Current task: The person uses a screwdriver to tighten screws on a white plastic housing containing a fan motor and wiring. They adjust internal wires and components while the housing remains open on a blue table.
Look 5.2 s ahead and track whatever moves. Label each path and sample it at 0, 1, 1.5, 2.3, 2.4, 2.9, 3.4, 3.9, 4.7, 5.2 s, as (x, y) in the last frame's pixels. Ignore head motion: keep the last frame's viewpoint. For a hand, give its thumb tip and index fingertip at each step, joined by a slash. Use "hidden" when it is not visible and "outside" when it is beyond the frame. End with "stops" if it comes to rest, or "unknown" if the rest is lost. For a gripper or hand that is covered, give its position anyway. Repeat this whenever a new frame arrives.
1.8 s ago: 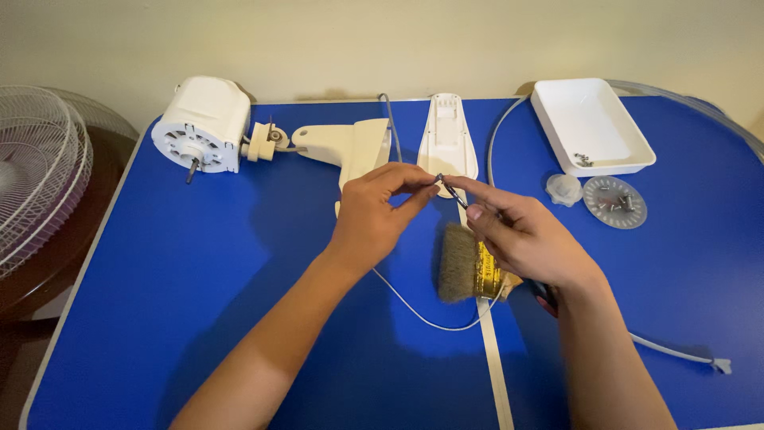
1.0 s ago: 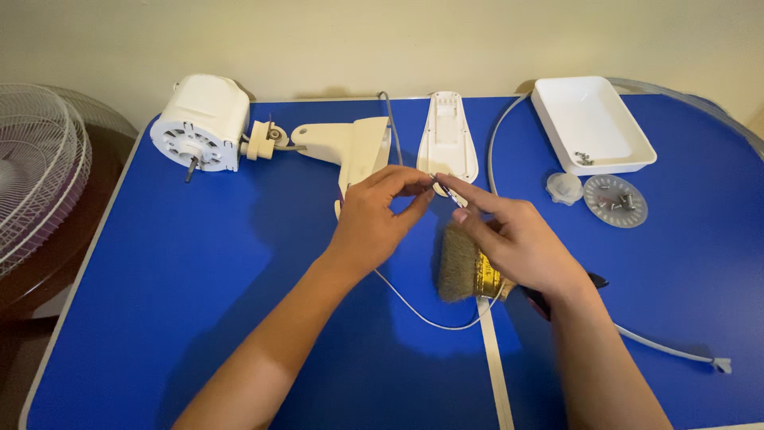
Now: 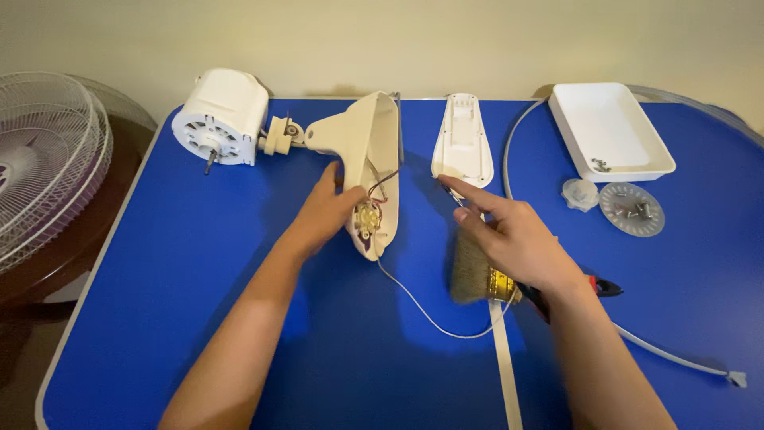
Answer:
white fan housing with motor: (368, 161) (331, 182) (333, 184) (319, 179) (317, 177) (323, 180) (323, 181) (328, 183) stops
red and black screwdriver: (510, 263) (414, 205) (418, 205) (438, 244) (436, 250) (437, 255) (442, 251) (437, 236) (437, 236) (423, 220)
small metal screw: (437, 179) hidden hidden (346, 194) (343, 196) (347, 200) (352, 204) hidden hidden hidden
left hand: (365, 189)/(353, 162) (335, 216)/(324, 183) (332, 218)/(322, 186) (352, 212)/(336, 177) (349, 213)/(343, 183) (348, 209)/(350, 198) (348, 216)/(351, 199) (357, 223)/(355, 207) (353, 222)/(352, 195) (326, 210)/(319, 180)
right hand: (458, 216)/(445, 180) (361, 189)/(342, 163) (364, 185)/(343, 167) (357, 208)/(349, 185) (356, 213)/(346, 191) (363, 221)/(348, 191) (373, 226)/(355, 191) (382, 236)/(355, 205) (384, 225)/(359, 197) (359, 194)/(342, 171)

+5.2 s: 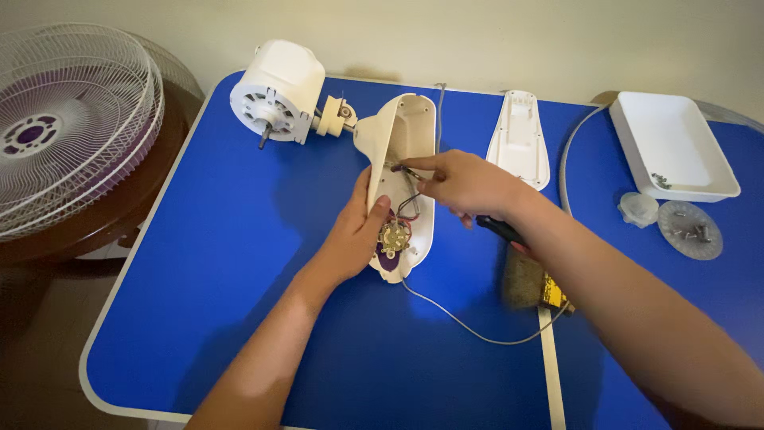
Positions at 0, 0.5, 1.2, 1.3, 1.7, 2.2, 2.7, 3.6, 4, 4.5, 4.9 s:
red and black screwdriver: (485, 221) (474, 202) (476, 195) (477, 196) (497, 191) (523, 184) (509, 170) (506, 166) (527, 185) (517, 186) (524, 186)
left hand: (384, 199)/(376, 168) (387, 200)/(371, 162) (388, 208)/(373, 165) (389, 209)/(373, 164) (390, 208)/(375, 164) (389, 211)/(374, 165) (388, 214)/(383, 164) (389, 214)/(375, 168) (387, 218)/(372, 170) (377, 213)/(372, 162) (376, 210)/(368, 163)
right hand: (421, 186)/(402, 161) (425, 183)/(400, 160) (433, 180)/(396, 158) (428, 180)/(394, 160) (435, 179)/(396, 167) (435, 177)/(419, 156) (430, 171)/(420, 169) (428, 173)/(430, 175) (420, 168)/(422, 170) (476, 144)/(466, 141) (563, 156)/(551, 147)

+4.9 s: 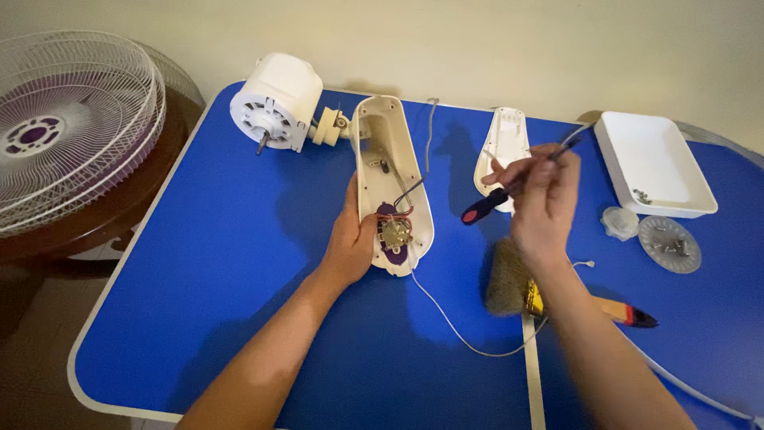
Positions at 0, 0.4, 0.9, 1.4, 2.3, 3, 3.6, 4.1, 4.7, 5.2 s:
red and black screwdriver: (507, 191) (478, 191) (501, 179) (497, 147) (458, 155) (466, 153) (462, 155) (448, 163) stops
small metal screw: hidden hidden (463, 79) (396, 91) (378, 170) (380, 167) (380, 170) stops
left hand: (367, 214)/(360, 168) (368, 216)/(361, 168) (373, 216)/(360, 166) (374, 218)/(360, 169) (374, 223)/(362, 171) (373, 223)/(362, 172) (371, 226)/(362, 172) stops
right hand: (543, 163)/(532, 155) (470, 199)/(468, 193) (494, 196)/(520, 159) (507, 160)/(529, 136) (477, 147)/(497, 130) (489, 142)/(506, 129) (484, 146)/(501, 131) (460, 176)/(465, 137) (495, 136)/(480, 134) (482, 146)/(483, 139)

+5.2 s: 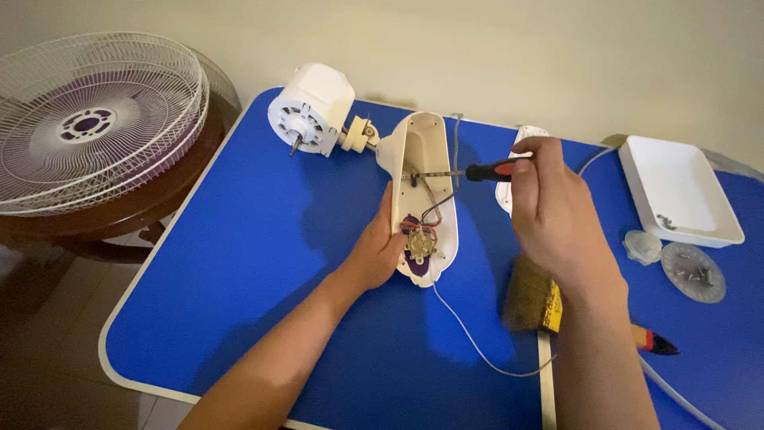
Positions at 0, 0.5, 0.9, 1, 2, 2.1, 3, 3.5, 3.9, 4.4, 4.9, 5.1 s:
red and black screwdriver: (481, 172) (481, 173) (486, 168) (485, 173) (526, 155) (570, 148) (502, 218) (493, 217) stops
right hand: (521, 155)/(520, 149) (507, 159)/(509, 156) (508, 156)/(516, 162) (500, 159)/(520, 175) (578, 146)/(559, 148) (644, 150)/(609, 153) (505, 238)/(511, 223) (423, 188)/(425, 180) (418, 184)/(422, 177) (418, 182)/(425, 179) (416, 180)/(427, 186) (415, 186)/(415, 180)

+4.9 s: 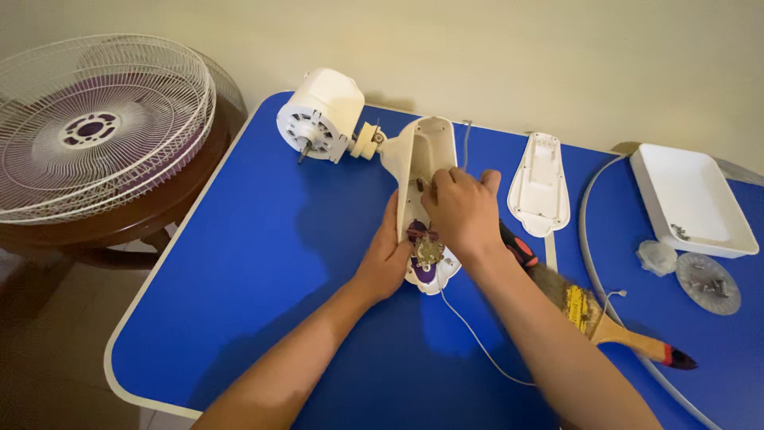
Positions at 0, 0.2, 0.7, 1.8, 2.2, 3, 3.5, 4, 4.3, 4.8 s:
right hand: (428, 189)/(439, 195) (427, 195)/(427, 189) (427, 211)/(428, 210) (429, 196)/(430, 191) (428, 196)/(431, 192) (422, 199)/(429, 203) (420, 192)/(432, 199) (425, 195)/(430, 204) (430, 190)/(433, 188) (420, 215)/(420, 189)

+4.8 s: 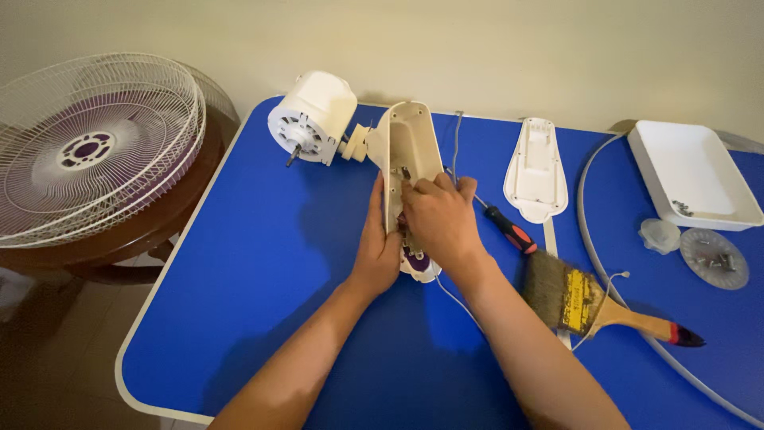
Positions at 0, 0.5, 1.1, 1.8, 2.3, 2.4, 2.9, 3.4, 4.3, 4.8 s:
left hand: (392, 231)/(380, 173) (393, 235)/(379, 175) (394, 232)/(380, 176) (396, 237)/(385, 175) (395, 240)/(385, 174) (395, 239)/(385, 174) (397, 239)/(385, 177) (398, 201)/(377, 167) (399, 204)/(379, 170) (402, 207)/(381, 172)
right hand: (409, 212)/(408, 185) (413, 215)/(412, 201) (413, 194)/(415, 175) (407, 184)/(414, 173) (409, 188)/(412, 157) (411, 188)/(411, 153) (401, 177)/(406, 163) (406, 194)/(404, 180) (409, 195)/(414, 193) (409, 194)/(409, 185)

